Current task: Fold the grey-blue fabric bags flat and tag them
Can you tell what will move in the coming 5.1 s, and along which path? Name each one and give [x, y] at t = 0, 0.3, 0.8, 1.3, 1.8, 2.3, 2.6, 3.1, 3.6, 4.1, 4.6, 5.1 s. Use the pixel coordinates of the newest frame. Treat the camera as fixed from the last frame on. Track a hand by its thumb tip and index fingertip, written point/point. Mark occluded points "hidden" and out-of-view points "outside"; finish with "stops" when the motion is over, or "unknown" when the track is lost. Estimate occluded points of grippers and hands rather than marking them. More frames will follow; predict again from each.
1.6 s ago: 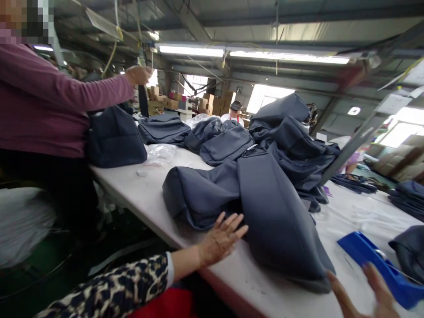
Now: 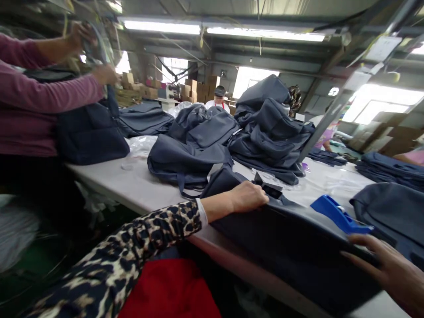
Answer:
grey-blue fabric bag: [291, 243] [275, 232] [267, 213] [267, 214] [269, 213] [264, 211] [256, 212] [254, 214] [254, 217] [254, 216] [266, 230] [261, 234]
left hand: [260, 210]/[260, 207] [243, 216]/[245, 206] [230, 217]/[230, 218] [243, 220]/[254, 206] [255, 219]/[261, 222] [250, 224]/[259, 224] [251, 231]/[261, 229] [247, 232]/[259, 231] [246, 236]/[255, 233] [246, 225]/[249, 229] [211, 205]/[215, 202] [193, 234]/[195, 235]
right hand: [341, 257]/[344, 242] [288, 235]/[292, 233] [296, 233]/[294, 236] [283, 227]/[287, 228] [257, 253]/[250, 242] [266, 243]/[262, 238] [307, 242]/[300, 242] [324, 247]/[316, 229] [326, 267]/[316, 262] [324, 260]/[318, 246] [323, 261]/[312, 257] [320, 280]/[297, 257]

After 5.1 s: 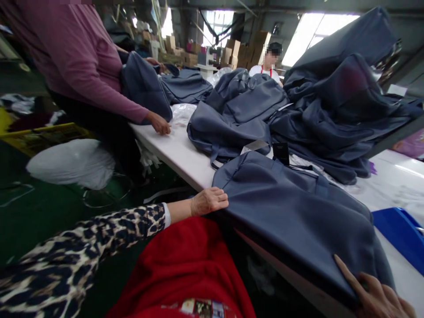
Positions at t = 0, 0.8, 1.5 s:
grey-blue fabric bag: [298, 225] [298, 217] [307, 215]
left hand: [225, 203]/[225, 205] [245, 241]/[254, 239] [254, 217]/[260, 215]
right hand: [363, 294]/[341, 262] [294, 234]/[293, 229] [290, 230]/[286, 224]

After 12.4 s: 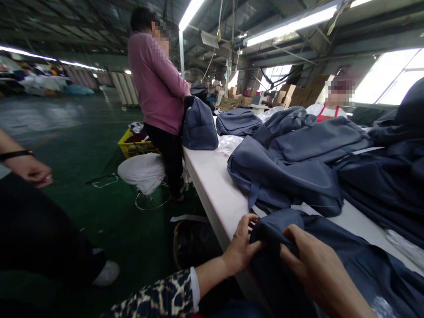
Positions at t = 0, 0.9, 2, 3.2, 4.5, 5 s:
grey-blue fabric bag: [338, 261] [348, 285] [347, 279] outside outside outside
left hand: [268, 244]/[261, 222] [268, 234]/[259, 224] [271, 226]/[268, 235] [282, 264]/[288, 245] outside unknown
right hand: [284, 245]/[284, 245] [269, 269]/[268, 259] [278, 206]/[281, 211] outside unknown

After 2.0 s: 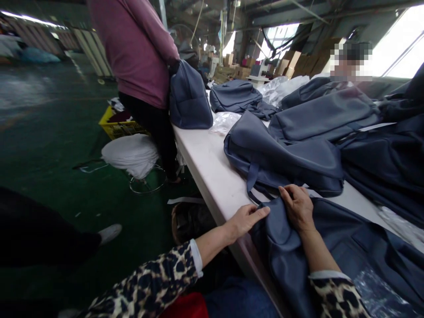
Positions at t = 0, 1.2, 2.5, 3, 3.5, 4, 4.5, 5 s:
grey-blue fabric bag: [348, 261] outside outside outside outside outside [362, 311] [342, 286]
left hand: [271, 211]/[267, 218] [281, 246]/[287, 227] outside unknown
right hand: [279, 188]/[280, 193] outside unknown

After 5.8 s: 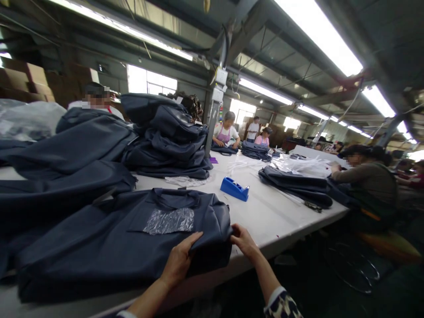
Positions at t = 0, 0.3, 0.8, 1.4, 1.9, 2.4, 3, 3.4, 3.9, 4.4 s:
grey-blue fabric bag: [139, 237] [144, 237] [145, 239] [150, 239] [148, 238] [152, 236] [152, 237] [153, 236] [162, 234] [156, 238]
left hand: [191, 249]/[201, 233] [193, 257]/[213, 241] [192, 256]/[207, 241] [215, 251]/[225, 243] [214, 252]/[226, 243] [218, 245]/[226, 233] [219, 248]/[228, 235] [220, 243]/[227, 232] [221, 247]/[230, 233] [222, 268]/[236, 256]
right hand: [226, 238]/[229, 234] [231, 238]/[235, 238] [235, 244]/[234, 233] [237, 243]/[237, 240] [229, 227]/[232, 231] [237, 241]/[237, 238] [241, 237]/[241, 241] [239, 236]/[238, 228] [242, 237]/[240, 241] [251, 244]/[247, 247]

